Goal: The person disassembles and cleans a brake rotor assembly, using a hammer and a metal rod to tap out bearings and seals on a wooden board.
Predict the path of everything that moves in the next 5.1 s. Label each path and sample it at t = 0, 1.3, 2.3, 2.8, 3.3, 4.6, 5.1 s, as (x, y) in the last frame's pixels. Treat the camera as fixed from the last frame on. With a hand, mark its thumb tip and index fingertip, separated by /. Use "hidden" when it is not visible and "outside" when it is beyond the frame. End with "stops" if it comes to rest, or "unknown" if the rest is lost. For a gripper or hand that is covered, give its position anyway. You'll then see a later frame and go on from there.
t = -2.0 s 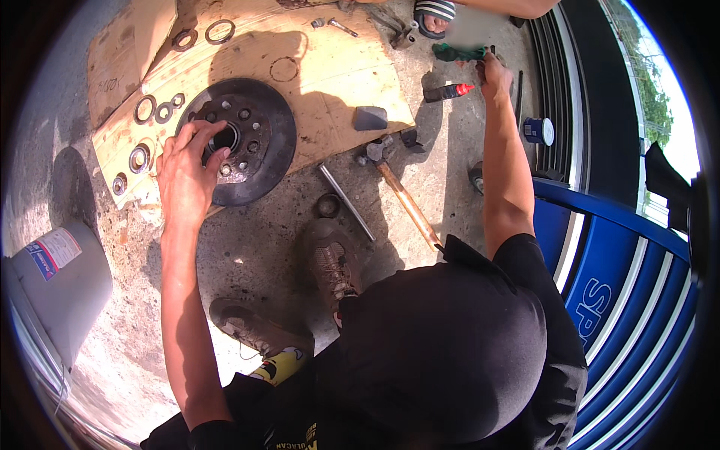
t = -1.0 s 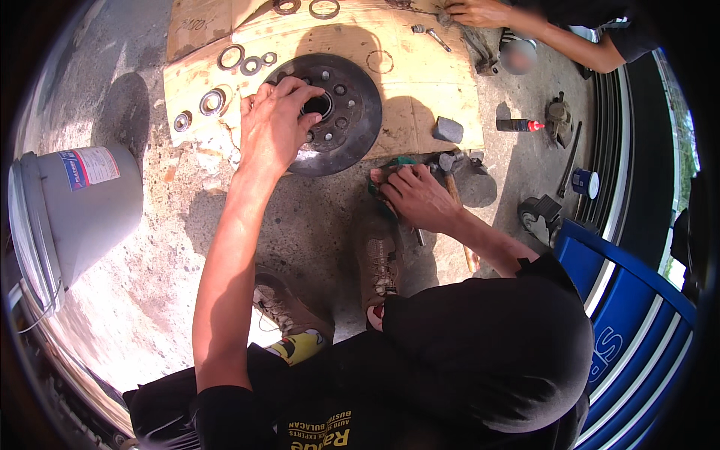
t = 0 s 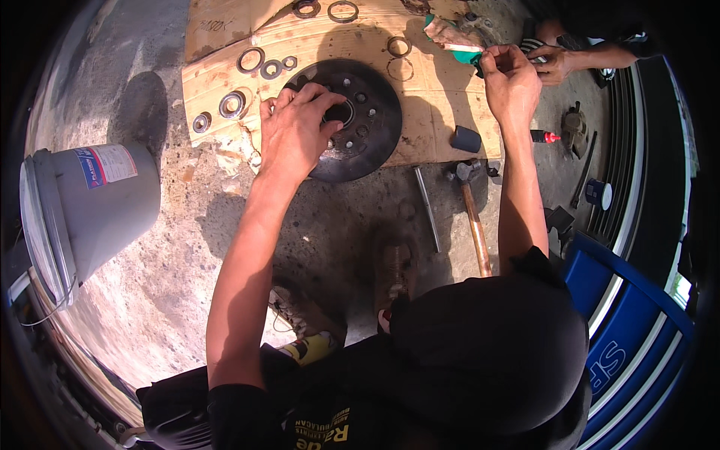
green and pink dirty rag: (453, 39) (548, 152) stops
ball-peen hammer with wooden handle: (474, 222) (473, 200) (376, 146) (357, 130) (362, 134) (353, 160) (357, 151)
left hand: (336, 124)/(338, 98) (341, 120)/(343, 96) (338, 119)/(336, 96) (337, 118)/(320, 91) (335, 117)/(315, 90) (327, 106)/(311, 108) (323, 102)/(310, 105)
right hand: (485, 54)/(490, 53) (470, 202)/(481, 196) (394, 141)/(405, 125) (380, 122)/(389, 105) (387, 131)/(395, 112) (385, 147)/(389, 121) (384, 136)/(390, 110)

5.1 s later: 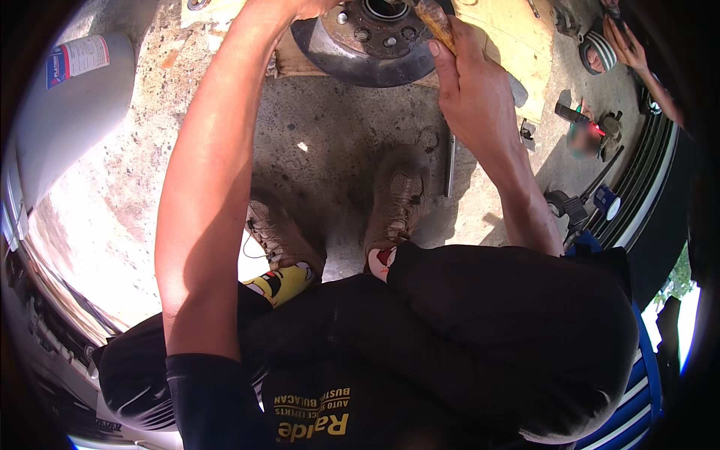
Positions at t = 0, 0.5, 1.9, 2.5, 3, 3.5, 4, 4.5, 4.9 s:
ball-peen hammer with wooden handle: (438, 26) (426, 12) (419, 13) (437, 13) (524, 175) (503, 181) (555, 206) stops
steel rod punch: (451, 161) (451, 161) (451, 161) (451, 161) (451, 161) (458, 156) (531, 141) (583, 142) (626, 170)
left hand: outside outside/(262, 5) outside outside (442, 144)/(447, 141) (443, 117)/(454, 116) (543, 97)/(531, 74) outside/(558, 43) outside/(538, 52)
right hand: (432, 42)/(444, 17) (428, 21)/outside (419, 36)/(433, 17) (424, 15)/(444, 12) (504, 176)/(507, 174) (474, 187)/(486, 176) (486, 184)/(482, 183) (508, 139)/(466, 177) (579, 174)/(550, 135)

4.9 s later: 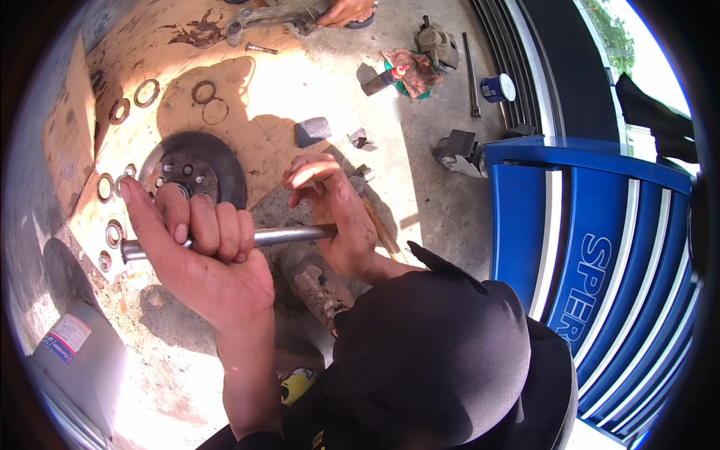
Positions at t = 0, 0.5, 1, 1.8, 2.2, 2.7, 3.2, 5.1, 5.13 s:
ball-peen hammer with wooden handle: (380, 225) (380, 225) (380, 225) (336, 238) (285, 27) (188, 185) (197, 186) (198, 41) (191, 49)
steel rod punch: (250, 237) (221, 247) (170, 244) (137, 118) (176, 153) (182, 166) (181, 170) (155, 203) (155, 205)
left hand: (126, 192)/(176, 239) (73, 236)/(126, 263) (52, 221)/(91, 249) (122, 86)/(150, 131) (145, 110)/(177, 132) (168, 135)/(167, 144) (168, 154)/(168, 164) (133, 138)/(123, 135) (133, 139)/(124, 136)
right hand: (342, 190)/(296, 191) (363, 129)/(324, 116) (443, 74)/(448, 82) (389, 210)/(396, 215) (351, 124)/(387, 134) (226, 280)/(290, 241) (208, 309)/(268, 248) (180, 295)/(268, 249) (182, 296)/(268, 251)

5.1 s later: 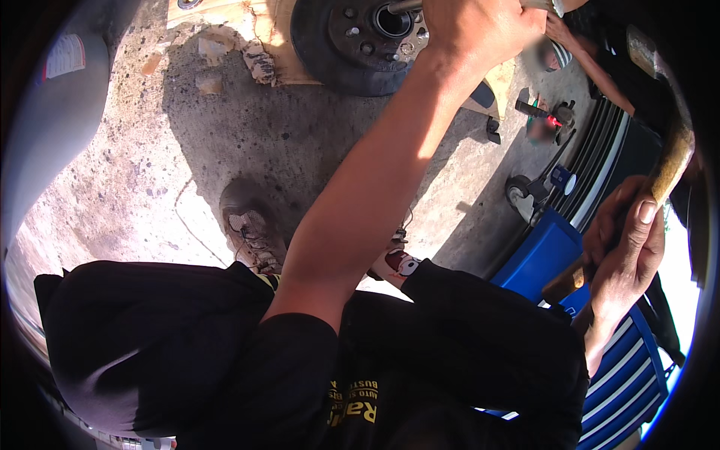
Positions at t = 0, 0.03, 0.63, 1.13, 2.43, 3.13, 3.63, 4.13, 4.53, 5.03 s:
ball-peen hammer with wooden handle: (671, 166) (670, 166) (650, 138) hidden (603, 106) (653, 145) (627, 128) (627, 131) (637, 263) (657, 151)
steel rod punch: (411, 6) (407, 6) (403, 8) (396, 7) outside (485, 21) (480, 19) (481, 23) (492, 28) (475, 16)
left hand: outside outside outside outside outside (538, 21)/(516, 10) (522, 14)/(507, 9) (529, 24)/(511, 16) (543, 28)/(538, 11) (535, 7)/outside
right hand: (651, 199)/(616, 192) (649, 198)/(614, 192) (627, 167)/(598, 175) unknown

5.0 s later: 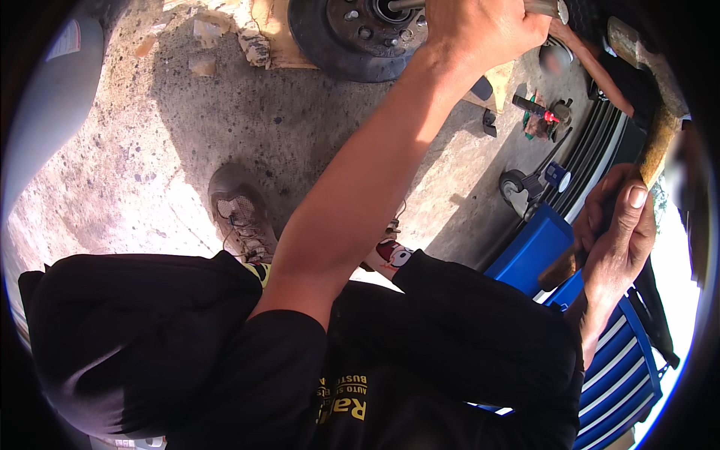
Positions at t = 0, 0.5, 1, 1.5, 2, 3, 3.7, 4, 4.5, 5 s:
ball-peen hammer with wooden handle: (658, 146) (647, 138) (627, 116) (636, 209) (672, 163) (611, 113) (677, 167) (651, 161) (619, 123) (621, 117)
steel rod punch: (478, 6) (399, 7) (398, 6) outside outside outside (477, 7) (477, 12) (471, 10) (464, 7)
left hand: outside outside outside outside outside outside (536, 3)/outside (536, 8)/outside (519, 6)/outside outside
right hand: (639, 182)/(602, 183) (627, 172)/(591, 176) (613, 149)/(582, 156) (665, 185)/(625, 184) (657, 191)/(618, 190) (603, 142)/(572, 156) (660, 186)/(625, 185) (635, 188)/(601, 190) (605, 148)/(580, 164) (602, 148)/(578, 172)

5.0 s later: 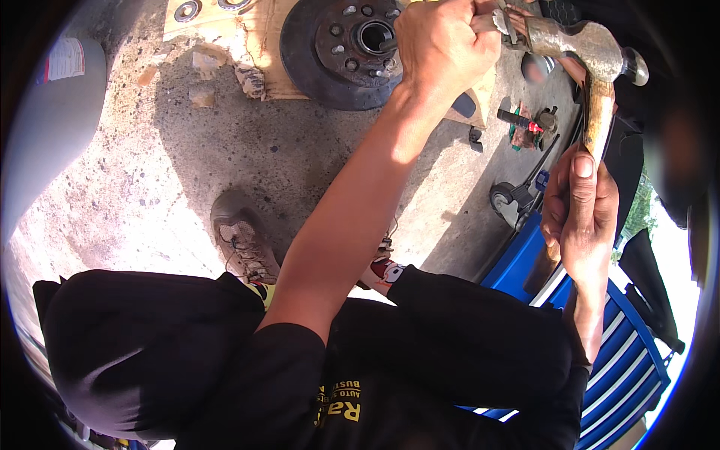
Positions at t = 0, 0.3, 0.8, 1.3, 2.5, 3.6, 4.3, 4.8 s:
ball-peen hammer with wooden handle: (597, 124) (655, 186) (592, 132) (612, 123) (655, 143) (645, 162) (631, 232) (662, 179)
steel rod punch: (446, 32) (453, 33) (435, 25) (436, 26) (449, 16) (464, 31) (456, 34) (447, 24)
left hand: (493, 8)/(489, 4) (508, 21)/(496, 14) (493, 13)/outside (489, 15)/outside outside (513, 26)/(504, 6) (509, 18)/(510, 15) (499, 15)/outside
right hand: (579, 156)/(558, 181) (638, 209)/(602, 208) (582, 167)/(556, 176) (583, 156)/(567, 179) (640, 170)/(608, 167) (623, 192)/(593, 195) (671, 218)/(645, 220) (640, 212)/(605, 211)

